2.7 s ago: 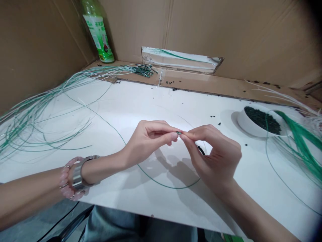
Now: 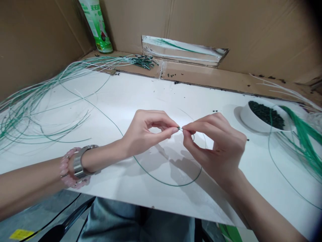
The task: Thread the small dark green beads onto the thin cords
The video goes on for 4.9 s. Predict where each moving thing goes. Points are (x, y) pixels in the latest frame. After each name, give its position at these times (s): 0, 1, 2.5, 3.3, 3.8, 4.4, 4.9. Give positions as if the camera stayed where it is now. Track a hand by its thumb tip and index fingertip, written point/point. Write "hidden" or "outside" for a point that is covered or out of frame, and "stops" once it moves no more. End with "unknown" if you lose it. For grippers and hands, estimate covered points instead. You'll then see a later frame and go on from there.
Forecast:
green and white cord pair with threaded beads: (151, 175) (150, 174) (178, 185) (159, 175) (158, 172) (156, 169) (156, 168)
left hand: (178, 132)/(179, 133) (176, 128)/(176, 133) (222, 110)/(216, 109) (200, 107)/(194, 107) (186, 125)/(182, 126) (182, 126)/(182, 128) (184, 128)/(182, 129)
right hand: (187, 131)/(184, 137) (180, 132)/(179, 132) (212, 111)/(206, 116) (211, 113)/(202, 116) (191, 128)/(189, 129) (187, 132)/(186, 133) (188, 131)/(185, 134)

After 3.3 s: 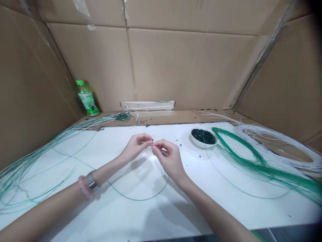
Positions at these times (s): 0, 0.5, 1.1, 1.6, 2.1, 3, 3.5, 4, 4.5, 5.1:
green and white cord pair with threaded beads: (126, 198) (127, 198) (126, 196) (126, 196) (126, 196) (126, 196) (126, 198) (127, 197) (132, 199) (128, 189)
left hand: (155, 143)/(153, 143) (145, 157)/(145, 159) (144, 158)/(145, 160) (144, 160)/(144, 161) (143, 157)/(145, 162) (143, 158)/(144, 162) (142, 123)/(141, 121) unknown
right hand: (153, 147)/(152, 149) (148, 158)/(146, 160) (147, 162)/(145, 162) (147, 161)/(144, 163) (146, 161)/(143, 163) (147, 159)/(144, 162) (148, 158)/(146, 161) (145, 163)/(142, 164) (144, 167)/(143, 165) (155, 151)/(153, 153)

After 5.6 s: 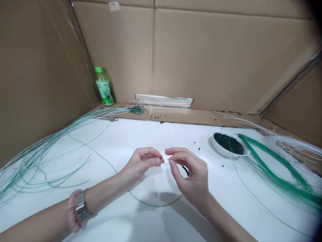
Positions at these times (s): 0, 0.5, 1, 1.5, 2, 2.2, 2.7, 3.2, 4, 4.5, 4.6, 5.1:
green and white cord pair with threaded beads: (143, 203) (138, 205) (138, 205) (139, 206) (133, 175) hidden hidden hidden (77, 102) (62, 102) (65, 105) (75, 112)
small dark green bead: hidden (162, 163) (161, 163) (161, 164) (161, 126) (143, 72) (115, 78) (122, 80) (117, 56) (123, 53) stops
left hand: (164, 161)/(161, 159) (161, 165)/(162, 164) (161, 164)/(162, 165) (160, 163)/(164, 165) (158, 128)/(165, 132) (142, 73)/(145, 79) (116, 82)/(110, 75) (118, 85)/(118, 79) (117, 63)/(112, 50) (121, 62)/(116, 47) (121, 65)/(114, 45) (119, 65)/(115, 50)
right hand: (172, 162)/(170, 163) (167, 166)/(164, 167) (167, 166)/(163, 169) (167, 165)/(164, 167) (170, 132)/(167, 132) (163, 82)/(155, 69) unknown

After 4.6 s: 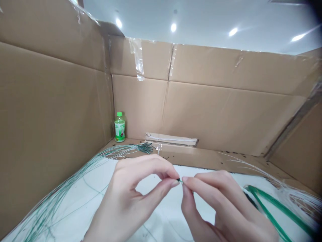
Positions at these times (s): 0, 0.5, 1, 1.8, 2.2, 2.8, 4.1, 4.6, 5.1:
green and white cord pair with threaded beads: (150, 233) (152, 234) (158, 231) (160, 219) (158, 215) (158, 217) (233, 236) (273, 227) (214, 223)
left hand: (172, 179)/(177, 184) (170, 179)/(177, 187) (169, 176)/(171, 183) (175, 157)/(173, 163) (176, 160)/(176, 161) (182, 163)/(181, 171) unknown
right hand: (189, 185)/(185, 186) (190, 185)/(185, 188) (185, 184)/(185, 193) (190, 177)/(189, 181) (191, 171)/(189, 174) (186, 169)/(186, 172) (226, 172)/(221, 174) (254, 168)/(253, 170) (224, 164)/(221, 164)

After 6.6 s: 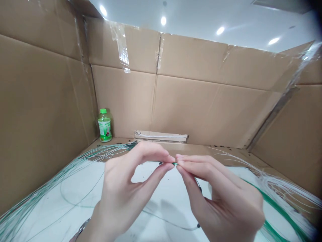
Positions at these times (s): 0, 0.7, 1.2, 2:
left hand: (166, 167)/(169, 159) (170, 164)/(164, 154) (166, 164)/(148, 164) (167, 164)/(150, 168)
right hand: (186, 169)/(181, 175) (176, 169)/(181, 174) (188, 163)/(186, 169) (188, 164)/(185, 176)

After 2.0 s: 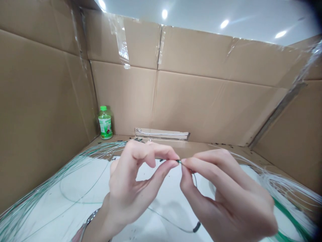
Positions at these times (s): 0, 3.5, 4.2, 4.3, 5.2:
green and white cord pair with threaded beads: (158, 214) (166, 233) (136, 198) (139, 196) (145, 188)
small dark green bead: hidden hidden (168, 232) (169, 234) (171, 241)
left hand: (169, 163)/(151, 167) (165, 181)/(165, 182) (167, 232)/(169, 233) (169, 236)/(170, 235) outside
right hand: (191, 163)/(188, 175) (193, 182)/(187, 183) (176, 233)/(176, 238) (176, 234)/(175, 238) outside

